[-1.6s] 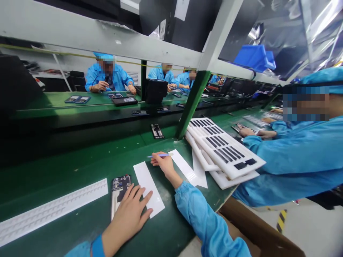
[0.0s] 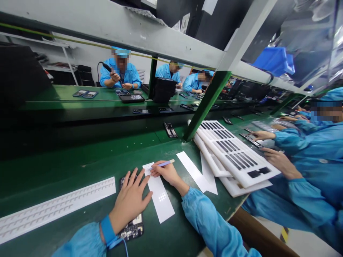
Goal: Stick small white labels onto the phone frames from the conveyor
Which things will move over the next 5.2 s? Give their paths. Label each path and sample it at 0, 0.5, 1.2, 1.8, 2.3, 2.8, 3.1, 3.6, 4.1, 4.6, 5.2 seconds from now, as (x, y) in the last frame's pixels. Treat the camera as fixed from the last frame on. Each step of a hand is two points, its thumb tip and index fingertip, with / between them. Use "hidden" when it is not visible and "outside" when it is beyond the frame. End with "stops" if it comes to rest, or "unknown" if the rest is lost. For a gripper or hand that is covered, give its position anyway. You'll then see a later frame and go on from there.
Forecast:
blue tweezers: (162, 164) (149, 172) (142, 178) (120, 177) (99, 186) (98, 188) (107, 184) (153, 215) stops
left hand: (151, 191)/(150, 176) (115, 201)/(109, 185) (123, 207)/(123, 187) (78, 221)/(80, 206) (66, 221)/(71, 202) (66, 222)/(72, 202) (66, 221)/(71, 201) outside/(123, 239) outside/(122, 238) outside/(123, 233) outside/(127, 235)
right hand: (152, 165)/(152, 167) (135, 175)/(136, 176) (129, 183)/(131, 183) (101, 184)/(108, 182) (79, 199)/(85, 197) (75, 201)/(83, 198) (84, 195)/(92, 192) (138, 223)/(140, 221) (139, 226)/(140, 225) stops

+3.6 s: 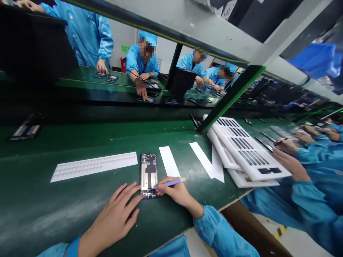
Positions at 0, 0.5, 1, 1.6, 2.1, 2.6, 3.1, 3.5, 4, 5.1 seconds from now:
blue tweezers: (169, 183) (169, 186) (169, 184) (169, 185) (169, 184) (169, 185) (169, 187) (168, 189) (172, 183) (182, 158)
left hand: (135, 209)/(144, 196) (134, 208)/(143, 195) (134, 208)/(144, 192) (139, 213)/(147, 194) (139, 212)/(147, 194) (139, 211)/(149, 196) (139, 212)/(146, 192) (138, 212)/(147, 194) (137, 209)/(145, 189) (117, 118)/(113, 115)
right hand: (158, 186)/(158, 187) (158, 188)/(157, 189) (159, 188)/(157, 189) (158, 188)/(157, 189) (159, 188)/(157, 189) (158, 188)/(157, 189) (157, 191)/(156, 190) (156, 193)/(155, 193) (160, 186)/(159, 186) (174, 153)/(171, 157)

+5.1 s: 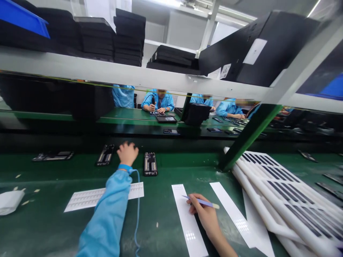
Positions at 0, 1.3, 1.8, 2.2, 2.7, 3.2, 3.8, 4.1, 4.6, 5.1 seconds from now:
blue tweezers: (202, 202) (188, 176) (197, 187) (196, 186) (197, 186) (198, 186) (199, 187) (182, 189) (168, 191) (168, 191)
black phone frame: (106, 154) hidden (156, 209) (157, 216) stops
right hand: (191, 194)/(189, 198) (183, 173)/(178, 171) (187, 185)/(186, 185) (186, 183)/(185, 185) (186, 182)/(186, 186) (187, 184)/(186, 185) (189, 184)/(188, 184) (171, 186)/(170, 188) (157, 191)/(158, 194) (157, 193)/(158, 194)

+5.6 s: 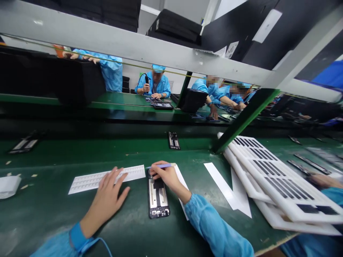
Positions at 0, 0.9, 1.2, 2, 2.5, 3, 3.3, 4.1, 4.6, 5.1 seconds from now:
blue tweezers: (162, 166) (134, 170) (133, 170) (135, 169) (136, 169) (136, 169) (135, 170) (136, 169) (141, 166) (174, 188)
left hand: (127, 189)/(128, 175) (114, 190)/(117, 176) (114, 189)/(117, 176) (113, 189)/(118, 177) (113, 189)/(119, 177) (113, 188)/(118, 178) (113, 189)/(118, 178) (113, 189)/(118, 178) (113, 188)/(113, 173) (143, 220)/(152, 212)
right hand: (153, 165)/(153, 166) (125, 174)/(124, 176) (124, 174)/(123, 176) (125, 171)/(125, 173) (126, 170)/(126, 173) (125, 173)/(126, 172) (126, 173)/(126, 173) (125, 172)/(126, 173) (126, 169)/(129, 170) (166, 198)/(163, 198)

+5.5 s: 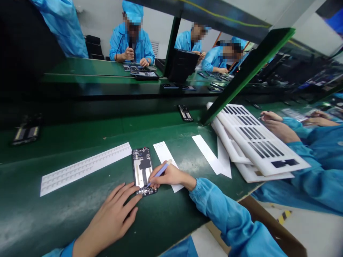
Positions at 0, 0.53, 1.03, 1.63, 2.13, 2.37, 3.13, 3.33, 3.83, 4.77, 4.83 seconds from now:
blue tweezers: (160, 173) (162, 174) (163, 174) (162, 175) (161, 175) (161, 175) (162, 176) (162, 173) (161, 172) (166, 166) (167, 164)
left hand: (133, 208)/(143, 196) (134, 207)/(142, 194) (134, 207)/(143, 195) (134, 206)/(144, 194) (134, 207)/(142, 192) (134, 207)/(142, 193) (134, 207)/(143, 192) (133, 206)/(144, 193) (133, 204)/(146, 192) (139, 207)/(146, 189) (139, 206)/(145, 187)
right hand: (150, 183)/(148, 182) (151, 184)/(150, 183) (152, 183)/(150, 182) (152, 183)/(151, 183) (152, 187)/(149, 182) (152, 187)/(149, 185) (152, 189)/(149, 187) (151, 184)/(151, 184) (150, 183)/(151, 181) (154, 170)/(153, 170) (154, 168)/(153, 168)

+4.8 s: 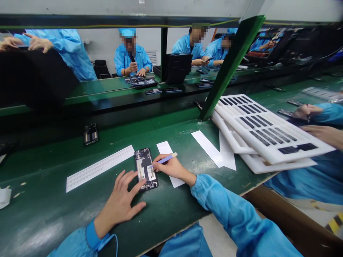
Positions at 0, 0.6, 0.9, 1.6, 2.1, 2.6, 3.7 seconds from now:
blue tweezers: (164, 160) (165, 157) (167, 154) (183, 136) (183, 132) (177, 138) (178, 140)
black phone frame: (146, 169) (146, 169) (146, 169) (143, 127) (146, 111) stops
black phone frame: (91, 134) (91, 134) (91, 134) (91, 134) (91, 134) hidden (148, 168)
left hand: (143, 199)/(146, 182) (142, 197)/(147, 187) (140, 195)/(143, 182) (148, 139)/(151, 135) unknown
right hand: (152, 164)/(153, 165) (153, 160)/(154, 161) (156, 156)/(156, 158) (179, 130)/(177, 134) (177, 129)/(175, 134) (169, 138)/(168, 139) (170, 143)/(169, 143)

